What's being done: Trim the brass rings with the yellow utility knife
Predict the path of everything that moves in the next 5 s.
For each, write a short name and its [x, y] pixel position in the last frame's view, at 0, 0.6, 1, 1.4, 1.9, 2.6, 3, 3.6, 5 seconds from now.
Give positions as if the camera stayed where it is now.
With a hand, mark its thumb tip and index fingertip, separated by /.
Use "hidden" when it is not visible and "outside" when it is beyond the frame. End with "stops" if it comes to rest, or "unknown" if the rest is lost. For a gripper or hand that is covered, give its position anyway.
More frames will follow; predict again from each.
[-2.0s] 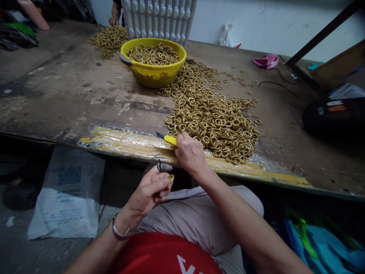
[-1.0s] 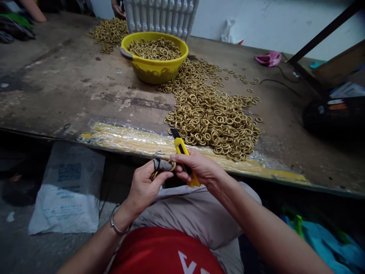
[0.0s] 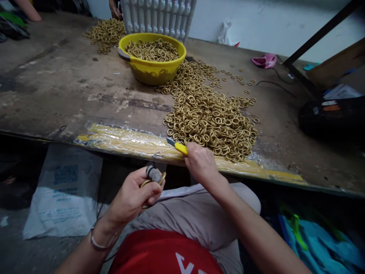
yellow utility knife: [180, 148] [169, 139] [180, 153] [178, 175] [187, 148] [188, 138] [188, 159] [179, 173] [190, 136]
bunch of brass rings: [146, 183] [145, 176] [151, 184] [153, 177] [156, 180] [155, 177] [159, 188] [154, 176] [155, 172]
brass ring: hidden [158, 146] [162, 165] [168, 166] [171, 172] hidden hidden hidden hidden
brass ring: hidden hidden hidden hidden hidden [173, 148] [170, 166] [170, 167] hidden
left hand: [162, 178]/[158, 185] [151, 161]/[155, 165] [164, 171]/[165, 170] [171, 172]/[166, 177] [172, 177]/[167, 185] [163, 161]/[164, 165] [172, 172]/[174, 172] [173, 172]/[169, 177] [170, 166]/[168, 169]
right hand: [185, 153]/[183, 152] [165, 145]/[164, 149] [166, 162]/[164, 165] [190, 177]/[179, 173] [196, 152]/[191, 150] [175, 142]/[178, 146] [174, 161]/[174, 164] [190, 175]/[182, 173] [183, 143]/[186, 148]

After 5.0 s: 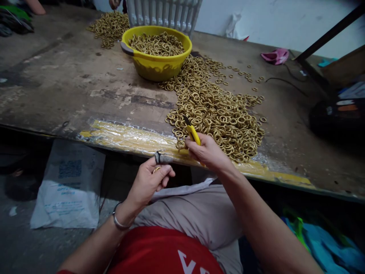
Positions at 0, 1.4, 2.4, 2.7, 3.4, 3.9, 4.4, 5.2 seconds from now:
yellow utility knife: [194, 135] [194, 155] [195, 158] [195, 169] [184, 171] [194, 167] [197, 167] [208, 175]
bunch of brass rings: [157, 170] [165, 172] [166, 188] [167, 186] [167, 183] [167, 181] [162, 179] [170, 181]
brass ring: [184, 151] [178, 163] [174, 171] [176, 165] hidden hidden [179, 173] [187, 174]
left hand: [172, 165]/[170, 168] [179, 169]/[177, 160] [181, 173]/[179, 173] [178, 168]/[175, 171] [174, 172]/[170, 175] [184, 185]/[178, 174] [183, 179]/[176, 175] [190, 180]/[186, 183]
right hand: [186, 142]/[189, 147] [179, 158]/[184, 157] [180, 165]/[182, 170] [190, 171]/[187, 174] [194, 170]/[189, 169] [175, 173]/[182, 178] [183, 170]/[180, 171] [194, 176]/[192, 182]

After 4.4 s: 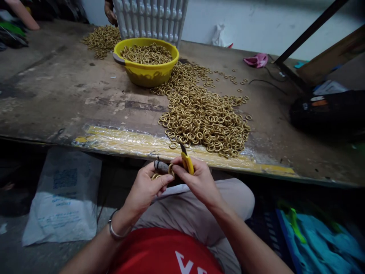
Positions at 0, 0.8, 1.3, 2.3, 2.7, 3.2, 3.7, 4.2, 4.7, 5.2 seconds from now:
yellow utility knife: [187, 162] [197, 169] [185, 179] [189, 145] [189, 165] [185, 179] [189, 159] [166, 140] [182, 146] [184, 167]
brass ring: [173, 145] [173, 145] [173, 145] [175, 151] [174, 164] [173, 168] [177, 183] [167, 170] hidden hidden
brass ring: hidden hidden hidden hidden hidden hidden hidden hidden [166, 155] [167, 165]
left hand: [174, 174]/[169, 172] [180, 173]/[178, 178] [174, 175]/[170, 181] [172, 176]/[169, 178] [176, 171]/[175, 168] [176, 175]/[173, 178] [176, 188]/[171, 195] [170, 173]/[166, 172] [166, 161]/[167, 162] [168, 170]/[170, 169]
right hand: [174, 166]/[172, 167] [185, 171]/[183, 177] [194, 180]/[184, 177] [176, 149]/[181, 154] [176, 162]/[184, 168] [192, 183]/[188, 184] [198, 166]/[193, 165] [177, 142]/[173, 143] [170, 150]/[174, 158] [177, 169]/[175, 173]

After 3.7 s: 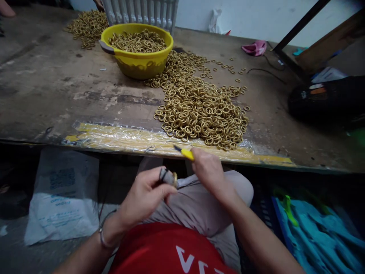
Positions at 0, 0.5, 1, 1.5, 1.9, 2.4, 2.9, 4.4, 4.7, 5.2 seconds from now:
yellow utility knife: [187, 154] [163, 135] [179, 141] [182, 162] [178, 170] [187, 151] [162, 143] [176, 167] [174, 141] [171, 134]
bunch of brass rings: hidden hidden hidden hidden hidden hidden [158, 174] hidden [149, 174] [145, 174]
brass ring: [175, 179] [164, 166] hidden hidden hidden hidden hidden hidden hidden hidden
brass ring: hidden hidden [162, 151] [164, 160] [167, 161] [169, 185] hidden hidden hidden hidden
brass ring: hidden hidden [166, 146] [166, 146] [166, 146] [166, 146] hidden [166, 160] [162, 169] hidden
left hand: [174, 184]/[170, 192] [167, 169]/[164, 168] [163, 157]/[164, 158] [165, 166]/[167, 165] [168, 169]/[167, 170] [168, 186]/[168, 186] [160, 169]/[162, 171] [165, 170]/[163, 177] [163, 170]/[160, 176] [151, 156]/[154, 163]
right hand: [196, 160]/[191, 159] [174, 136]/[170, 138] [166, 145]/[172, 153] [175, 164]/[173, 169] [187, 174]/[177, 170] [192, 157]/[187, 157] [172, 149]/[169, 148] [191, 163]/[186, 163] [184, 145]/[180, 143] [164, 139]/[167, 145]

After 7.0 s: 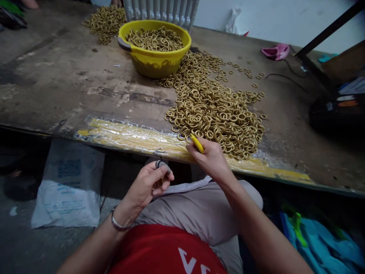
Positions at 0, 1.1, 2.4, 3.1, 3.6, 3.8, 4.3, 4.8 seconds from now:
yellow utility knife: [197, 143] [182, 177] [176, 171] [175, 136] [191, 159] [188, 165] [192, 157] [185, 175]
bunch of brass rings: [158, 183] [158, 176] hidden [154, 181] [155, 174] [156, 175] hidden hidden
brass ring: [189, 140] [173, 168] hidden hidden hidden hidden hidden hidden
left hand: [168, 166]/[168, 171] [175, 174]/[169, 175] [165, 173]/[159, 178] [162, 168]/[161, 177] [172, 170]/[168, 164] [172, 173]/[170, 169] [172, 167]/[171, 170] [177, 169]/[172, 176]
right hand: [189, 148]/[192, 153] [191, 182]/[184, 180] [189, 170]/[183, 171] [185, 140]/[182, 142] [177, 156]/[182, 162] [174, 160]/[183, 168] [177, 164]/[177, 163] [191, 178]/[181, 174]

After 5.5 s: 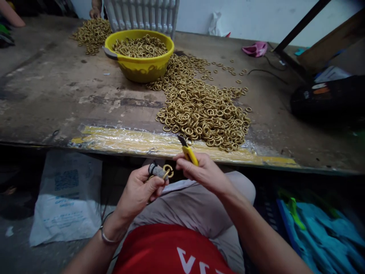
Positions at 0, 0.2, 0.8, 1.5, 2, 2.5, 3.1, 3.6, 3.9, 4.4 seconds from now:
yellow utility knife: [190, 155] [187, 157] [192, 161] [191, 155] [175, 139] [184, 158] [177, 171] [187, 142] [192, 150] [189, 163]
bunch of brass rings: hidden [152, 178] [150, 184] [147, 194] [153, 178] [157, 187] [154, 176] [153, 188] [156, 181] [158, 188]
brass ring: [168, 171] [171, 171] [171, 176] [167, 190] hidden hidden hidden hidden hidden hidden
brass ring: hidden hidden hidden hidden hidden [190, 141] [190, 141] [182, 149] [176, 156] [171, 168]
left hand: [164, 175]/[163, 182] [168, 177]/[164, 180] [174, 175]/[171, 176] [170, 192]/[161, 194] [160, 165]/[164, 169] [171, 171]/[172, 176] [169, 172]/[165, 179] [166, 168]/[161, 172] [164, 164]/[170, 171] [173, 172]/[170, 176]
right hand: [179, 158]/[178, 164] [171, 167]/[170, 169] [175, 168]/[174, 170] [199, 162]/[193, 160] [185, 142]/[182, 143] [174, 163]/[177, 172] [189, 168]/[183, 167] [193, 146]/[192, 146] [179, 157]/[181, 159] [174, 170]/[175, 170]

